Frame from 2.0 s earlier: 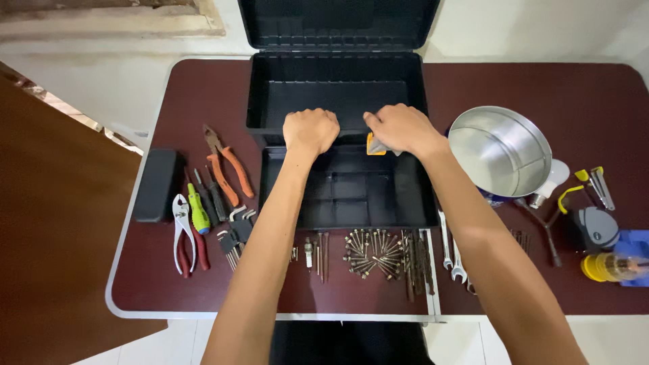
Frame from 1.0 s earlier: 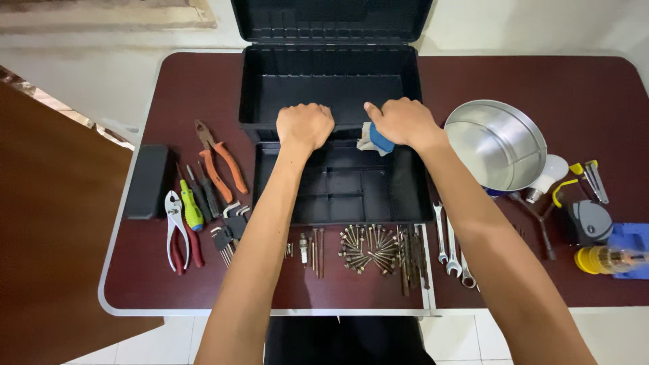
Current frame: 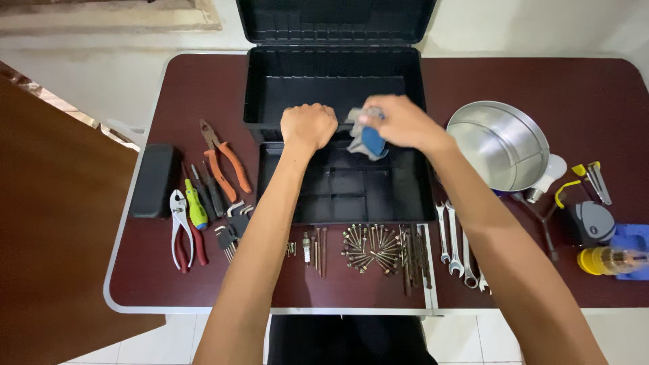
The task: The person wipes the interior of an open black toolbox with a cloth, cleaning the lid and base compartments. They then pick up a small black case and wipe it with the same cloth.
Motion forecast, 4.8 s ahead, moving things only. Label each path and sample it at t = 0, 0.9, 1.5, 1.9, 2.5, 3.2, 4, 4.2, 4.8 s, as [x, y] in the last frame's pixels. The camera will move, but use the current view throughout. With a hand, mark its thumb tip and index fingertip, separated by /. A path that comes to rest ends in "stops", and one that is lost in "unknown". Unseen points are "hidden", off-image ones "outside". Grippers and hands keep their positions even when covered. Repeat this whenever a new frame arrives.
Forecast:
grey and blue cloth: [366, 135] [378, 131] [361, 135] [361, 134] [417, 125] [344, 145] [268, 69] [266, 72] [264, 94]
left hand: [325, 113]/[321, 124] [325, 111]/[321, 122] [325, 113]/[322, 123] [325, 111]/[321, 123] [321, 91]/[320, 96] [256, 144]/[260, 135] [223, 81]/[228, 56] stops
right hand: [359, 118]/[363, 117] [377, 107]/[389, 121] [369, 105]/[389, 125] [366, 138]/[369, 121] [436, 131]/[434, 109] [371, 136]/[361, 124] [270, 56]/[279, 46] [266, 65]/[271, 56] [264, 100]/[260, 91]

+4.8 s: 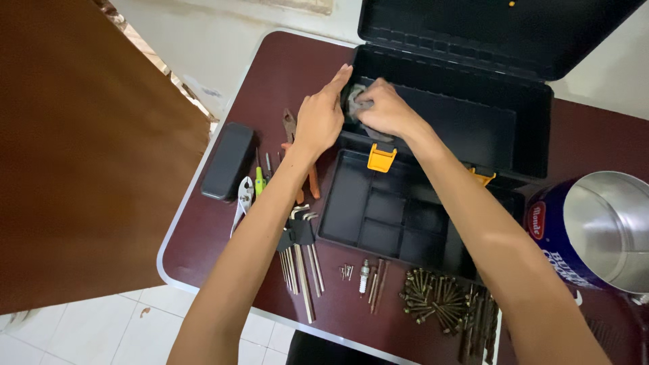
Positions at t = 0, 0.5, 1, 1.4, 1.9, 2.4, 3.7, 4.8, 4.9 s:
grey and blue cloth: [361, 108] [365, 96] [357, 124] [365, 101] [367, 123] [506, 128] [512, 135] [505, 158] [518, 141]
left hand: [336, 96]/[350, 67] [335, 99]/[349, 70] [336, 99]/[347, 70] [336, 100]/[347, 70] [336, 99]/[348, 67] [402, 97]/[419, 69] [517, 127]/[522, 110] [510, 152]/[509, 143] [518, 139]/[517, 128]
right hand: [360, 115]/[357, 104] [364, 103]/[361, 87] [371, 132]/[355, 129] [372, 106]/[359, 93] [385, 127]/[375, 131] [529, 135]/[542, 118] [563, 155]/[560, 147] [567, 151]/[560, 150] [569, 150]/[562, 156]

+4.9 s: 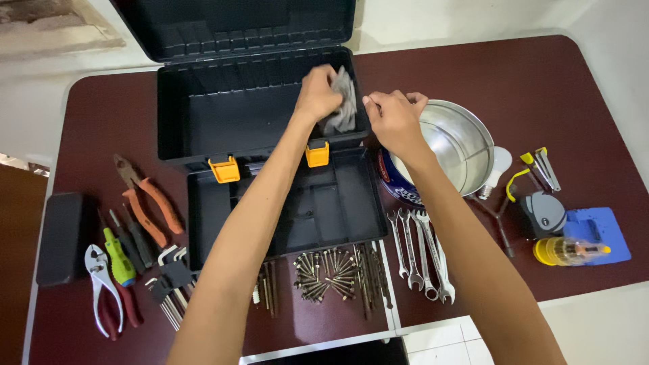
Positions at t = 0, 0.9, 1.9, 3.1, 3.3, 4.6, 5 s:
grey and blue cloth: [343, 102] [343, 118] [343, 124] [340, 81] [342, 69] [349, 61] [344, 64]
left hand: [341, 101]/[337, 91] [350, 116]/[348, 114] [344, 119]/[344, 112] [339, 74]/[328, 79] [342, 64]/[332, 72] [340, 85]/[331, 44] [344, 77]/[341, 66]

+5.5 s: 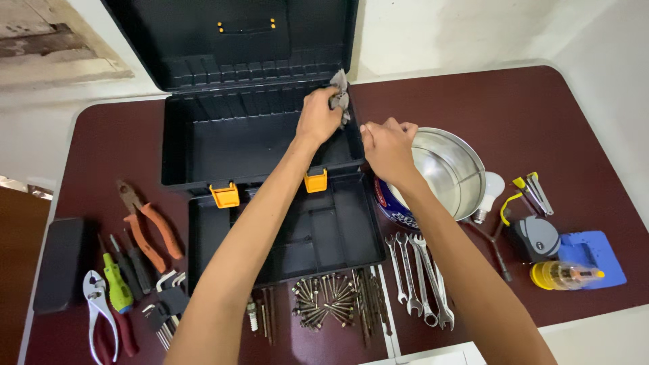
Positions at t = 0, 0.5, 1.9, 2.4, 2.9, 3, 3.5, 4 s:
grey and blue cloth: [340, 95] [341, 94] [343, 99] [344, 101] [345, 99] [343, 106] [345, 142] [348, 145]
left hand: [336, 106]/[337, 89] [341, 109]/[340, 96] [336, 107]/[339, 99] [341, 104]/[340, 94] [341, 102]/[341, 92] [341, 109]/[341, 98] [345, 138]/[343, 129] [343, 156]/[346, 149]

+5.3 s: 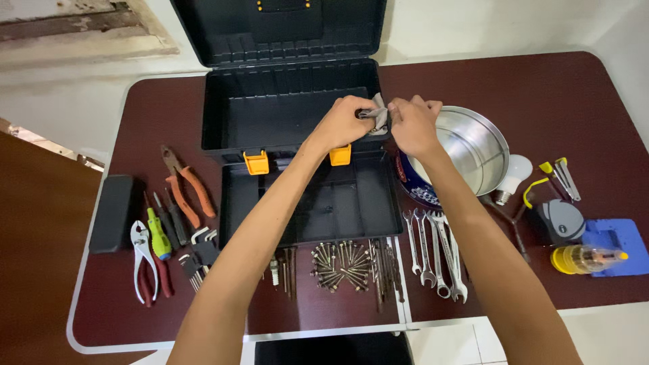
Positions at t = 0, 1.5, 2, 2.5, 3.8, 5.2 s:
grey and blue cloth: [375, 115] [327, 97] [322, 99] [312, 109] [330, 83] [328, 80]
left hand: [370, 123]/[376, 118] [306, 96]/[291, 64] [276, 103]/[279, 82] [269, 141]/[272, 111] [269, 138]/[273, 110] [272, 144]/[278, 109]
right hand: [391, 107]/[389, 112] [350, 106]/[351, 61] [336, 107]/[331, 85] [324, 127]/[324, 109] [333, 89]/[342, 80] [330, 94]/[338, 79]

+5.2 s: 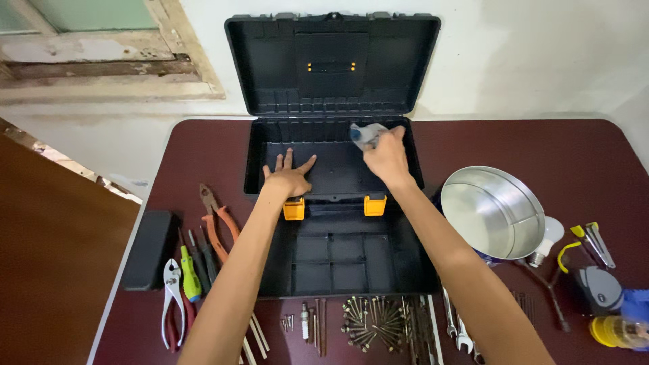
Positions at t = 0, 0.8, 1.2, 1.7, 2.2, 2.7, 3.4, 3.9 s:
grey and blue cloth: [367, 135] [360, 133] [339, 144] [316, 136] [306, 130] [355, 142] [349, 143] [335, 143]
left hand: [307, 189]/[315, 156] [308, 188]/[316, 154] [308, 187]/[313, 151] [310, 185]/[296, 150] stops
right hand: [369, 147]/[377, 134] [371, 144]/[376, 127] [357, 154]/[350, 145] [326, 149]/[319, 129] [322, 145]/[313, 126] [367, 146]/[364, 138] [366, 152]/[361, 145] [348, 158]/[351, 155]

